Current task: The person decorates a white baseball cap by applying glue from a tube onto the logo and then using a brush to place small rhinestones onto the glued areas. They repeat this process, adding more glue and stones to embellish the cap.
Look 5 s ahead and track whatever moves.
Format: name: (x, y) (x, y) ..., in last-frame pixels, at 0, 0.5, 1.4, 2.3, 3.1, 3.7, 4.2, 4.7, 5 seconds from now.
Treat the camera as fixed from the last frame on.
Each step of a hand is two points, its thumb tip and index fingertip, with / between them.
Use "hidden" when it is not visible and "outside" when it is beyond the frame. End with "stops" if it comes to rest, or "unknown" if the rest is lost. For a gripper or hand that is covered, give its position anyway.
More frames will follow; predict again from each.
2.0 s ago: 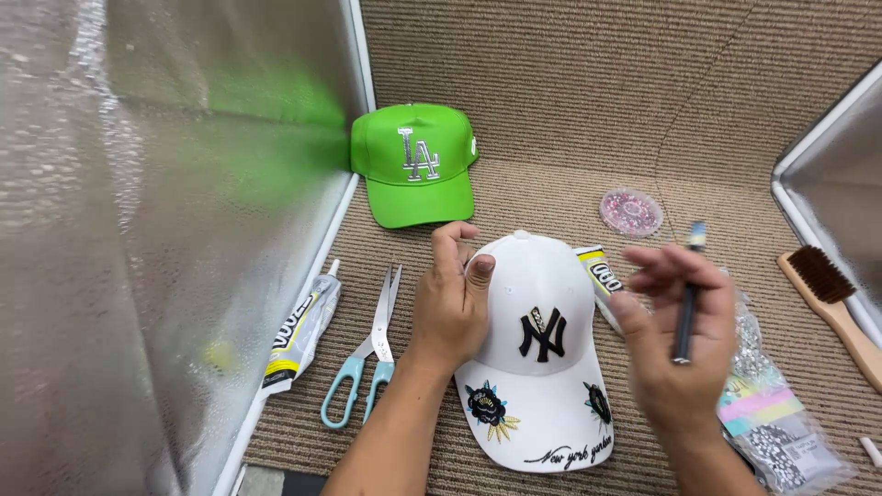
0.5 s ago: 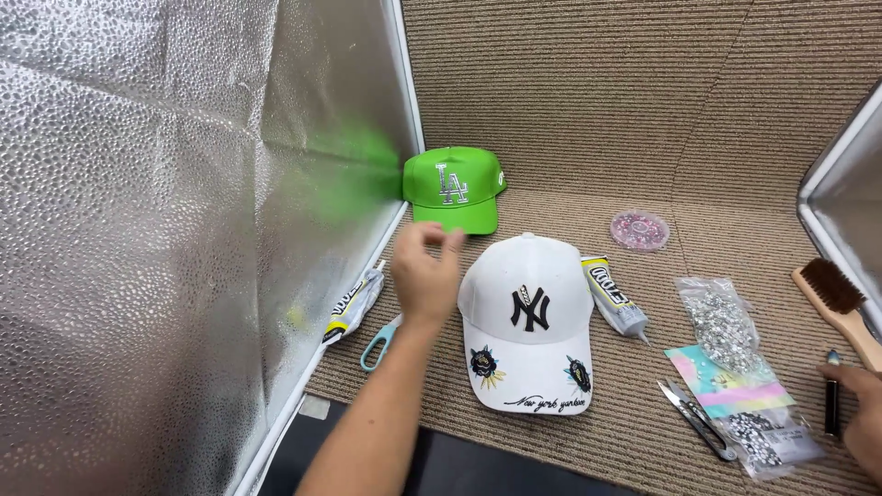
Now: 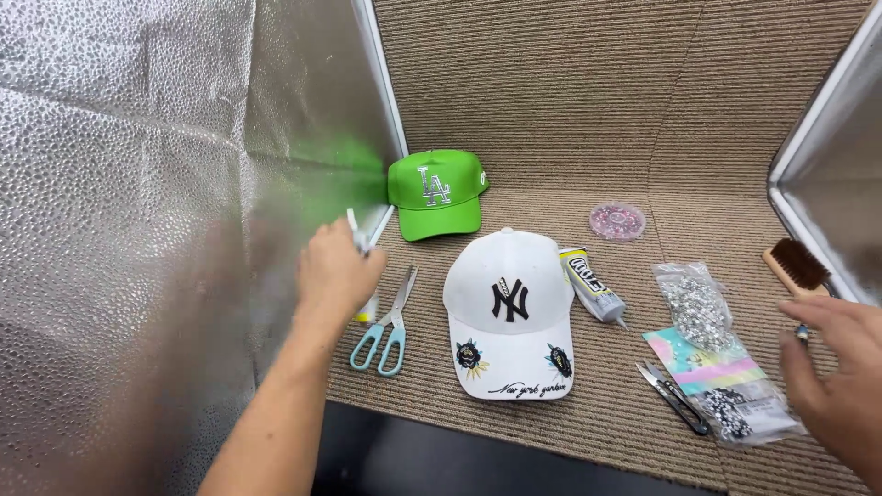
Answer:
white NY baseball cap: (509, 314) (509, 314) (509, 314) (509, 314) (503, 331) stops
crumpled E7000 glue tube: (364, 269) (853, 355) outside (878, 357) (581, 262) (539, 222) (529, 228) (530, 234) (526, 234)
small white glue nozzle cap: (351, 218) hidden hidden hidden (401, 305) stops
left hand: (372, 253)/(350, 237) (712, 332)/(715, 341) (714, 377)/(694, 386) (559, 326)/(558, 306) (464, 251)/(466, 264) (458, 252)/(464, 279) stops
right hand: (791, 342)/(794, 309) (853, 346)/(808, 316) outside outside (627, 249)/(588, 257) (562, 221)/(548, 239) (539, 236)/(532, 251) (529, 244)/(530, 259) (523, 246)/(528, 260)

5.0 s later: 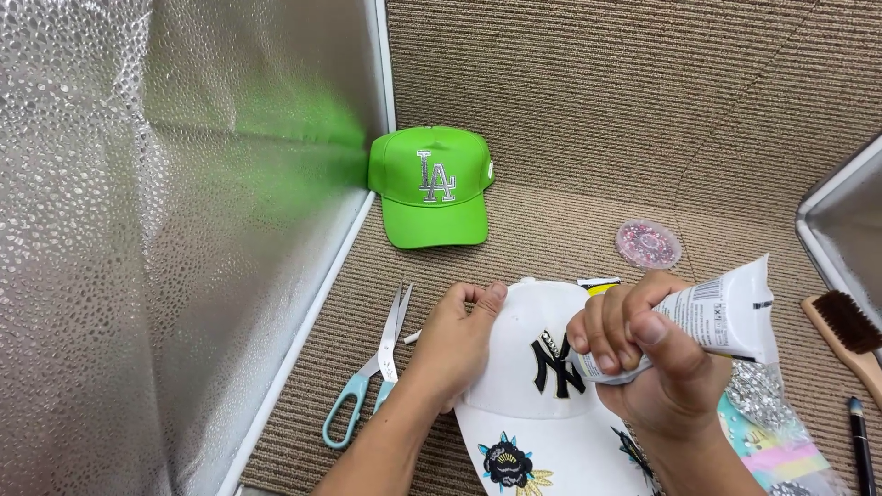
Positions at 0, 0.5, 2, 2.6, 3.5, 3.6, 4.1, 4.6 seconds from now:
crumpled E7000 glue tube: (682, 325) (672, 323) (662, 318) (658, 320) (700, 289) (679, 270) (689, 244) (694, 281)
right hand: (644, 322)/(643, 339) (632, 321)/(635, 335) (613, 315)/(625, 324) (605, 319)/(623, 326) (703, 302)/(659, 289) (687, 324)/(663, 230) (652, 282)/(636, 191) (715, 279)/(672, 315)

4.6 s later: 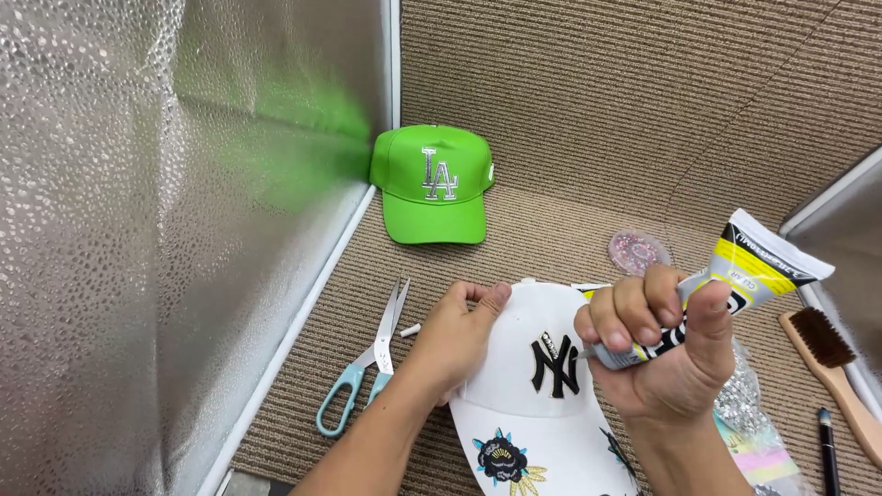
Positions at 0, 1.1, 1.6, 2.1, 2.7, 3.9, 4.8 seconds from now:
crumpled E7000 glue tube: (703, 296) (668, 315) (692, 290) (680, 342) (670, 341) (658, 340) (680, 325)
right hand: (725, 295)/(678, 328) (605, 311)/(626, 335) (710, 313)/(658, 265) (826, 327)/(680, 354) (785, 305)/(673, 351) (753, 306)/(669, 353) (828, 301)/(679, 326)

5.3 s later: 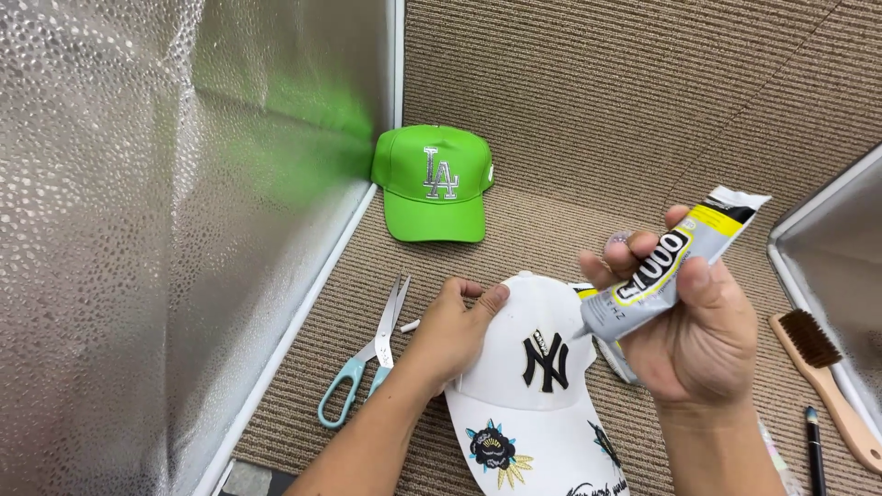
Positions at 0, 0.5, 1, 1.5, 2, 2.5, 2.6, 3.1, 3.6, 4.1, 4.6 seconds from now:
crumpled E7000 glue tube: (664, 269) (668, 300) (670, 306) (662, 299) (667, 311) (641, 329) (635, 326) (623, 327) (627, 324) (863, 294) (680, 343)
left hand: (501, 291)/(483, 298) (500, 291)/(478, 298) (498, 289)/(479, 301) (501, 292)/(479, 299) (501, 293)/(479, 300) (500, 288)/(483, 305) (500, 288)/(482, 306) (499, 287)/(481, 305) (500, 287)/(483, 304) (484, 265)/(470, 280) (480, 259)/(463, 276)
right hand: (697, 264)/(677, 209) (709, 279)/(669, 269) (671, 272)/(682, 307) (762, 268)/(700, 273) (757, 255)/(709, 249) (718, 274)/(682, 302) (716, 272)/(669, 289) (714, 292)/(651, 297) (717, 286)/(658, 293) outside/(879, 240) (653, 326)/(644, 294)

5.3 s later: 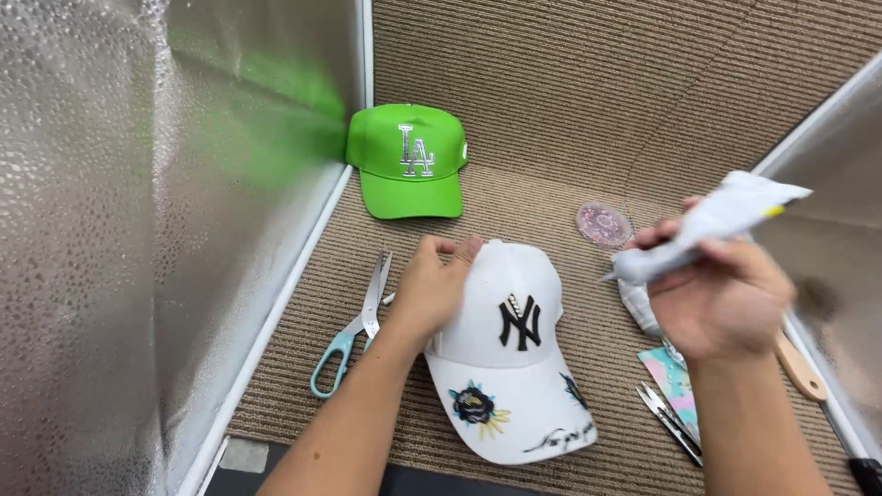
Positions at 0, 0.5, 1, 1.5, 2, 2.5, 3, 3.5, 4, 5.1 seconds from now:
smooth E7000 glue tube: (706, 227) (598, 204) (599, 206) (637, 221) (608, 243) (579, 251) (571, 254) (572, 258) (634, 218) (719, 228)
left hand: (474, 240)/(455, 255) (474, 246)/(461, 262) (476, 248)/(465, 265) (476, 248)/(462, 265) (474, 247)/(466, 269) (475, 249)/(469, 273) (474, 249)/(468, 272) (477, 247)/(467, 270) (479, 255)/(461, 245) (536, 274)/(531, 285)
right hand: (713, 244)/(693, 201) (811, 209)/(717, 225) (781, 233)/(669, 221) (679, 253)/(693, 222) (773, 283)/(653, 282) (731, 258)/(632, 294) (710, 251)/(621, 293) (701, 251)/(616, 293) (807, 226)/(701, 262) (821, 217)/(752, 233)

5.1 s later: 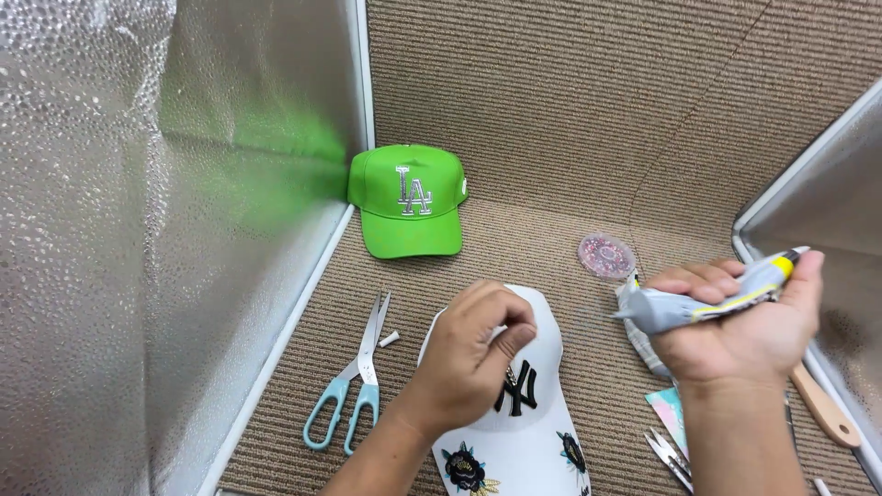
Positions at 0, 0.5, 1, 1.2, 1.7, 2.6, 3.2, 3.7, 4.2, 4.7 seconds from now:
white NY baseball cap: (513, 400) (513, 404) (524, 405) (528, 400) (558, 448) (525, 427) (489, 403) (481, 439) (474, 436) (474, 437)
smooth E7000 glue tube: (710, 296) (681, 279) (755, 361) (765, 383) (699, 407) (742, 362) (617, 330) (585, 354) (533, 356) (529, 356)
left hand: (531, 326)/(528, 338) (491, 289)/(493, 308) (462, 281)/(447, 264) (461, 279)/(445, 274) (596, 362)/(584, 372) (544, 292)/(510, 307) (455, 269)/(466, 279) (482, 293)/(512, 310) (491, 301)/(510, 314) (491, 303)/(509, 315)
right hand: (826, 258)/(755, 276) (772, 243)/(708, 234) outside/(763, 299) outside/(776, 378) (834, 394)/(692, 411) (872, 388)/(742, 317) (702, 332)/(610, 315) (657, 379)/(578, 352) (591, 370)/(527, 360) (555, 354)/(526, 362)

